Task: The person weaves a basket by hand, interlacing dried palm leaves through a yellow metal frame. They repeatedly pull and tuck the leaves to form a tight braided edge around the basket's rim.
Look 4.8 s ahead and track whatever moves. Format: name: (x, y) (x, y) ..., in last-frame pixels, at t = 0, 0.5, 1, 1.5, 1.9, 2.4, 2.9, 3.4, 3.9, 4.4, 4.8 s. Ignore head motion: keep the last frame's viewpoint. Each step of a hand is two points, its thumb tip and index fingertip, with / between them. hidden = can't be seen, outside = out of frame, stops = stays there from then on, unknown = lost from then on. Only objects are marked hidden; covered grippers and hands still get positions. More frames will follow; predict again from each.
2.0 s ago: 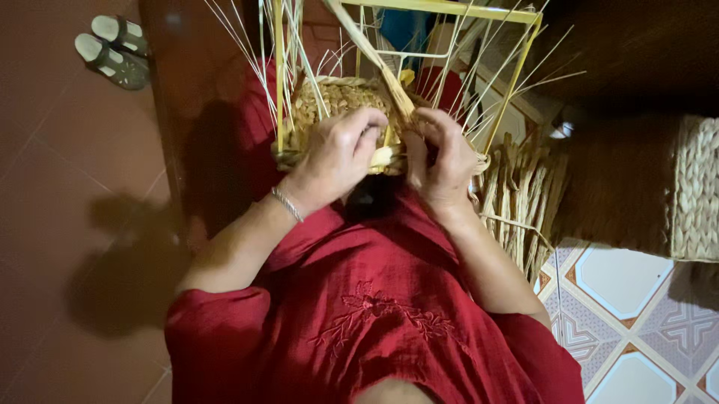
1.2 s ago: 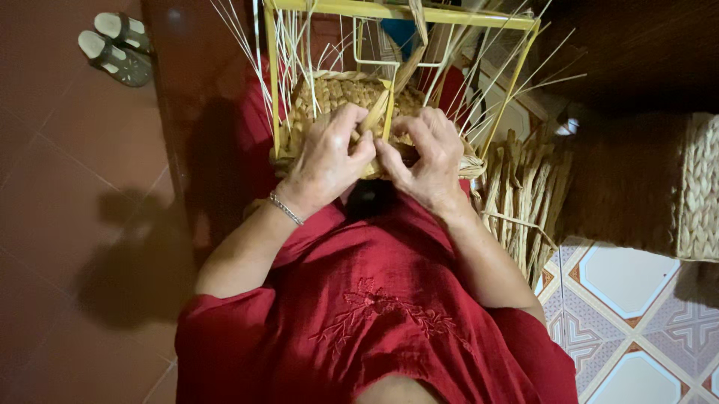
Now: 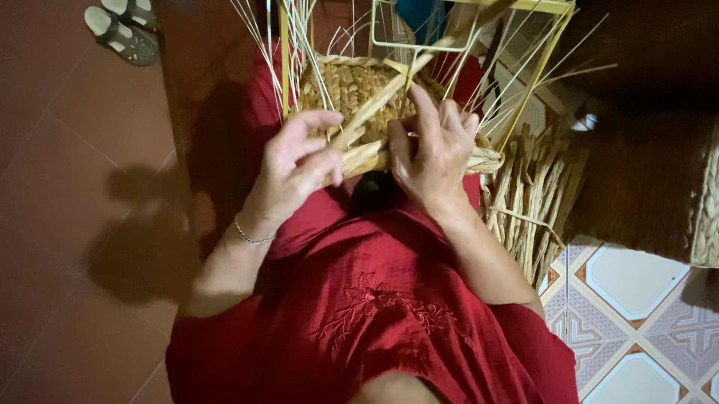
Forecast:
woven basket with yellow metal frame: (395, 84) (399, 83) (419, 77) (427, 90) (427, 69) (426, 73) (425, 74) (435, 77) (443, 82) (410, 89) (409, 94)
dried palm leaf strand: (393, 88) (357, 95) (265, 152) (277, 149) (277, 149) (277, 149) (277, 149) (277, 149) hidden hidden hidden
dried palm leaf strand: hidden (332, 184) (345, 179) (345, 179) (345, 179) (345, 179) (345, 179) (345, 179) (345, 179) (248, 159) (261, 93)
left hand: (336, 153)/(337, 125) (287, 165)/(292, 180) (136, 153)/(159, 156) (405, 123)/(403, 93) (426, 59)/(404, 51) (431, 45)/(423, 42) (434, 3)/(435, 5) (441, 61)/(420, 82) (396, 188)/(372, 151) (345, 163)/(342, 147) (364, 176)/(357, 155)
right hand: (393, 120)/(413, 86) (406, 113)/(418, 77) (414, 111)/(438, 80) (427, 115)/(440, 95) (420, 106)/(434, 81) (418, 106)/(432, 86) (413, 110)/(431, 89) (542, 161)/(547, 149) (535, 153)/(542, 146) (382, 155)/(378, 137) (398, 147)/(402, 142)

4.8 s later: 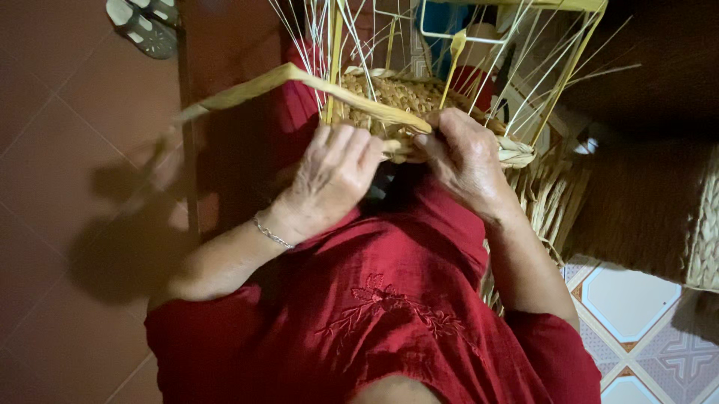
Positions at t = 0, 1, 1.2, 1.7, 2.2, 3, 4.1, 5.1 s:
woven basket with yellow metal frame: (438, 83) (445, 78) (444, 74) (445, 72) (453, 77) (444, 76) (444, 83) (437, 78)
dried palm leaf strand: hidden (359, 143) (360, 219) (367, 218) (365, 219) (346, 150) (304, 141) (190, 121)
dried palm leaf strand: (294, 74) (325, 106) (295, 125) (293, 156) (297, 152) stops
left hand: (388, 159)/(384, 137) (411, 191)/(415, 184) (421, 115)/(419, 122) (380, 150)/(373, 147) (388, 210)/(406, 172) (375, 115)/(367, 105) (330, 134)/(324, 128) (323, 115)/(319, 102)
right hand: (422, 136)/(426, 131) (404, 117)/(412, 114) (407, 143)/(405, 133) (406, 121)/(411, 129) (408, 121)/(406, 101) (401, 124)/(402, 116) (376, 144)/(380, 128) (370, 123)/(371, 115)

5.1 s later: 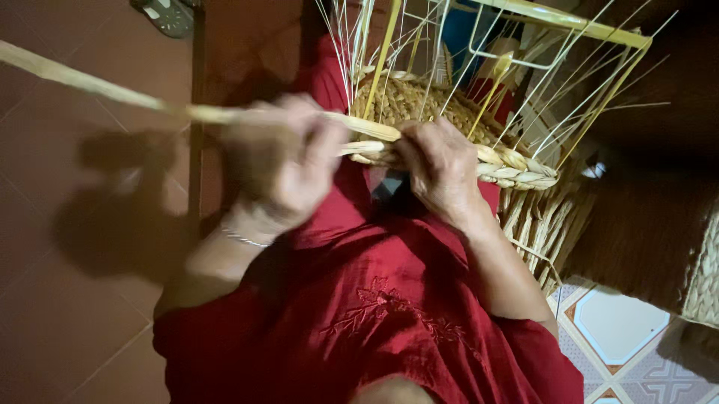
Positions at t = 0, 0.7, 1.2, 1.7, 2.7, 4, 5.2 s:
woven basket with yellow metal frame: (470, 99) (470, 93) (471, 99) (472, 97) (477, 93) (464, 103) (485, 116)
dried palm leaf strand: (213, 114) (350, 71) (205, 169) (353, 138) (289, 55) (279, 99) (319, 111)
dried palm leaf strand: (359, 148) (354, 149) (336, 151) (322, 152) stops
left hand: (356, 124)/(354, 112) (340, 77)/(346, 84) (368, 142)/(362, 104) (345, 129)/(340, 129) (366, 97)/(363, 85) (276, 75)/(309, 94) (484, 276)/(505, 243)
right hand: (395, 135)/(398, 128) (409, 127)/(413, 119) (395, 140)/(388, 135) (391, 131)/(407, 137) (394, 120)/(403, 102) (624, 187)/(611, 176) (511, 268)/(514, 262)

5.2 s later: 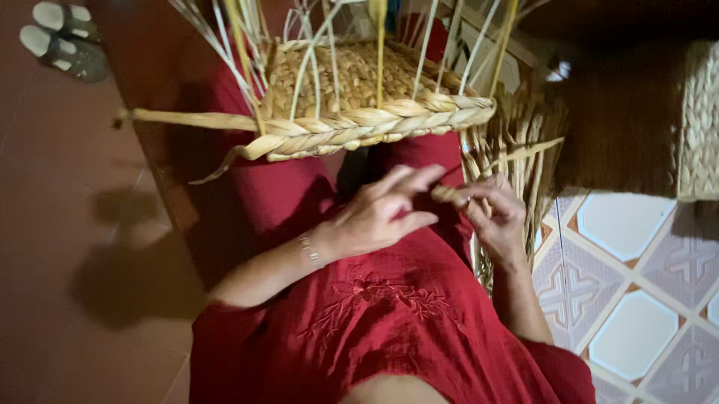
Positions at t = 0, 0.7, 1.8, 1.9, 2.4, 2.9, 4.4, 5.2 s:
woven basket with yellow metal frame: (365, 67) (365, 67) (330, 31) (332, 32) (318, 30) (310, 28) outside (269, 82)
dried palm leaf strand: (234, 155) (234, 155) (234, 155) (234, 155) (235, 140) (222, 93) hidden hidden
long dried palm leaf strand: (449, 195) (28, 193) (84, 149) (85, 142) (81, 135) (42, 127) (255, 123) (306, 228)
left hand: (427, 219)/(435, 179) outside (215, 103)/(219, 111) (217, 110)/(221, 111) (208, 153)/(182, 126) (155, 79)/(148, 76) (71, 18)/(73, 11) (166, 152)/(92, 124)
right hand: (462, 200)/(462, 193) (423, 140)/(412, 131) (233, 97)/(222, 95) (235, 90)/(224, 89) (225, 98)/(191, 42) (204, 113)/(182, 62) outside (416, 89)/(412, 80)

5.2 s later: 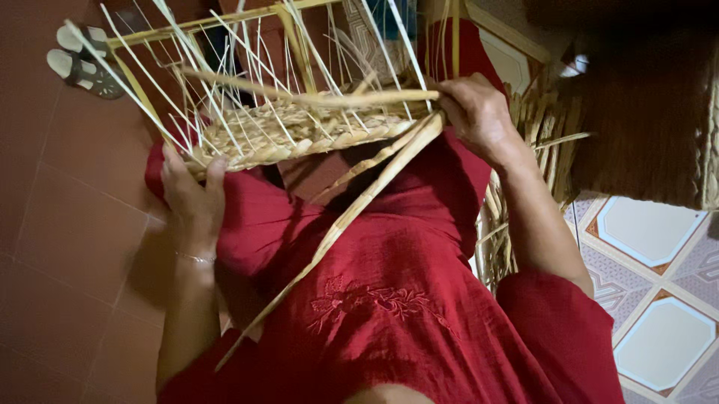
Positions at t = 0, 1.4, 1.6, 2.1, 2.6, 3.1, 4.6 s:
woven basket with yellow metal frame: (309, 95) (320, 86) (322, 90) (323, 87) (324, 89) (328, 87) (319, 89)
long dried palm leaf strand: (343, 224) (343, 224) (343, 224) (343, 224) (418, 143) (405, 115) (239, 129)
left hand: (225, 160)/(166, 140) (422, 107)/(427, 108) (431, 157)/(439, 146) (391, 131)/(387, 131) (415, 168)/(423, 152) (396, 125)/(398, 116) (388, 145)/(388, 127)
right hand: (442, 95)/(438, 87) (449, 104)/(446, 102) (439, 107)/(437, 104) (440, 107)/(440, 111) (437, 98)/(431, 92) (433, 121)/(430, 108) (414, 116)/(411, 112)

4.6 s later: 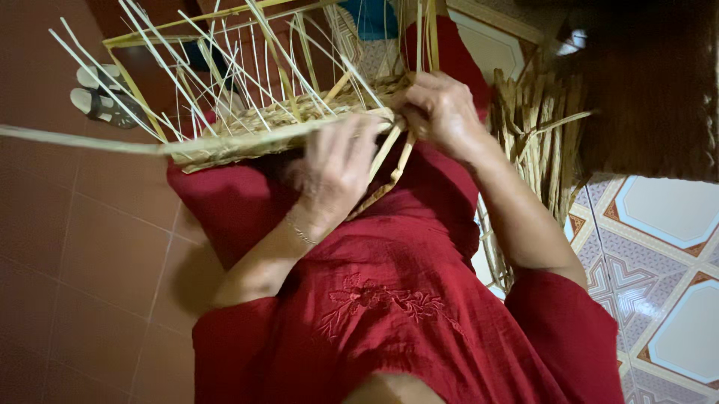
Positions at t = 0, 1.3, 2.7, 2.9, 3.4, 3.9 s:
long dried palm leaf strand: (225, 140) (238, 174) (334, 193) (329, 196) (319, 218) (331, 200)
left hand: (376, 139)/(372, 121) (354, 117)/(358, 108) (346, 120)/(345, 108) (342, 112)/(345, 111) (353, 132)/(350, 127) (338, 157)/(335, 124)
right hand: (402, 106)/(397, 103) (403, 114)/(388, 97) (383, 115)/(382, 111) (373, 108)/(379, 99) (383, 97)/(388, 94) (378, 93)/(388, 68)

